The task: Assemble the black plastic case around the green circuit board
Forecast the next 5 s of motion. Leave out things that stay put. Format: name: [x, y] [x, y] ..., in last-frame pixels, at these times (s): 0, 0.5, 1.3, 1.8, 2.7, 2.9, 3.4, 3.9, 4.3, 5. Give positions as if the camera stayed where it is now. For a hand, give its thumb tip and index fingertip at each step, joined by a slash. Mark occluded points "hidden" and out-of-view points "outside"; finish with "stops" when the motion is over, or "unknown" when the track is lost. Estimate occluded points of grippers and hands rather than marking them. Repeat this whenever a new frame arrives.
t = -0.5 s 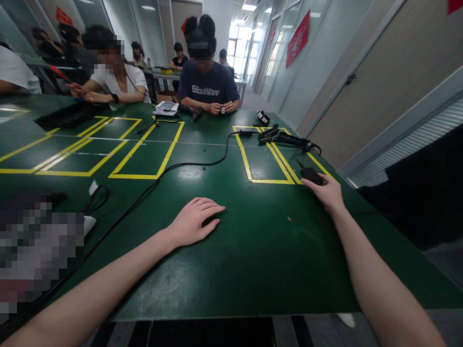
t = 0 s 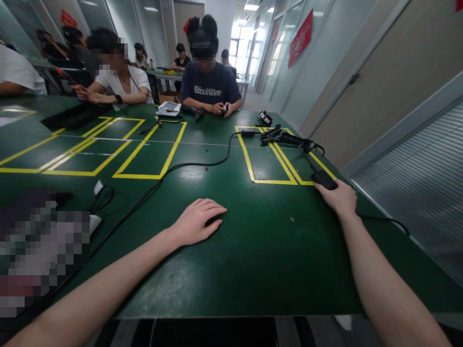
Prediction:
green circuit board with black power cord: hidden [319, 185] [337, 182] [309, 182] [227, 224] [227, 225] [227, 221] stops
black plastic case half: [324, 179] [325, 178] hidden hidden [229, 203] stops
black plastic case half: [323, 184] [319, 190] [318, 184] [296, 182] [230, 228] stops
left hand: [221, 221]/[229, 214] [221, 221]/[227, 216] [221, 221]/[226, 218] [221, 222]/[225, 221] [225, 242]/[227, 213] [222, 244]/[226, 212] [212, 227]/[220, 207] [205, 220]/[210, 216] [207, 218]/[210, 217] [208, 218]/[211, 219]
right hand: [319, 180]/[327, 180] [331, 181]/[329, 182] [330, 180]/[337, 176] [298, 185]/[304, 180] [232, 230]/[226, 218] [234, 231]/[225, 219] [237, 226]/[232, 206] [236, 229]/[223, 214] [238, 228]/[224, 214] [246, 223]/[237, 217]

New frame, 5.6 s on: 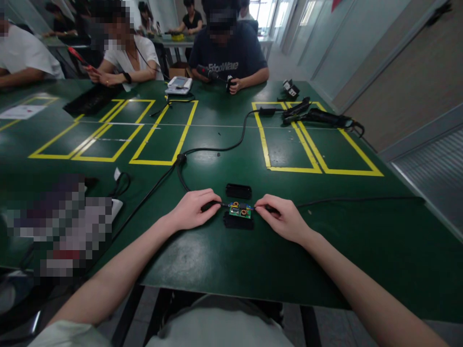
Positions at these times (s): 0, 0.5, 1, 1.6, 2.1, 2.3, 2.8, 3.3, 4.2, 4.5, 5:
black plastic case half: [239, 191] [239, 191] [239, 191] [239, 191] [239, 191] [239, 191] [239, 191] [240, 196] [240, 201] [238, 212] [239, 214]
left hand: [219, 206]/[221, 206] [219, 216]/[220, 217] [220, 210]/[222, 210] [222, 212]/[227, 210] [220, 208]/[226, 206] [222, 212]/[228, 212] [226, 223]/[229, 190] [224, 219]/[228, 183] [224, 217]/[229, 201] [224, 220]/[228, 211] [233, 222]/[235, 208]
right hand: [256, 208]/[255, 212] [252, 217]/[253, 222] [250, 212]/[249, 213] [252, 210]/[248, 214] [255, 208]/[250, 212] [251, 210]/[248, 214] [252, 202]/[245, 191] [251, 203]/[249, 196] [253, 207]/[249, 203] [247, 223]/[249, 221] [258, 208]/[269, 221]

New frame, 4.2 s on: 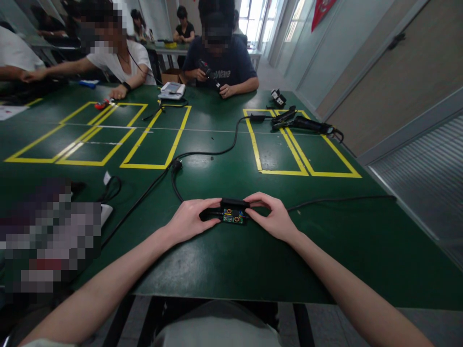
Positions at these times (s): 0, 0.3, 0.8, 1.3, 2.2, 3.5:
black plastic case half: [234, 203] [232, 214] [233, 215] [234, 216] [234, 218] hidden
left hand: [218, 220]/[223, 203] [218, 223]/[222, 214] [227, 224]/[229, 211] [228, 226]/[230, 212] [227, 225]/[229, 211] [219, 216]/[225, 211]
right hand: [246, 209]/[243, 205] [241, 225]/[243, 222] [251, 210]/[262, 222] [253, 203]/[277, 221] [236, 229]/[230, 216] unknown

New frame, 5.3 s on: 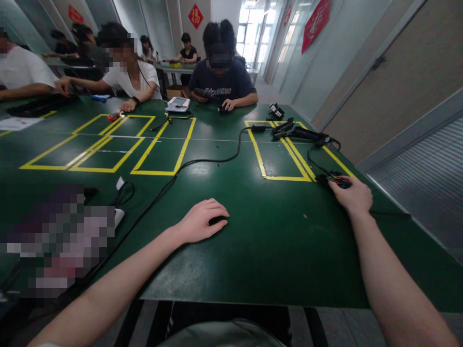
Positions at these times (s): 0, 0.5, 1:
left hand: [227, 221]/[230, 220] [228, 218]/[231, 214] [233, 262]/[239, 224]

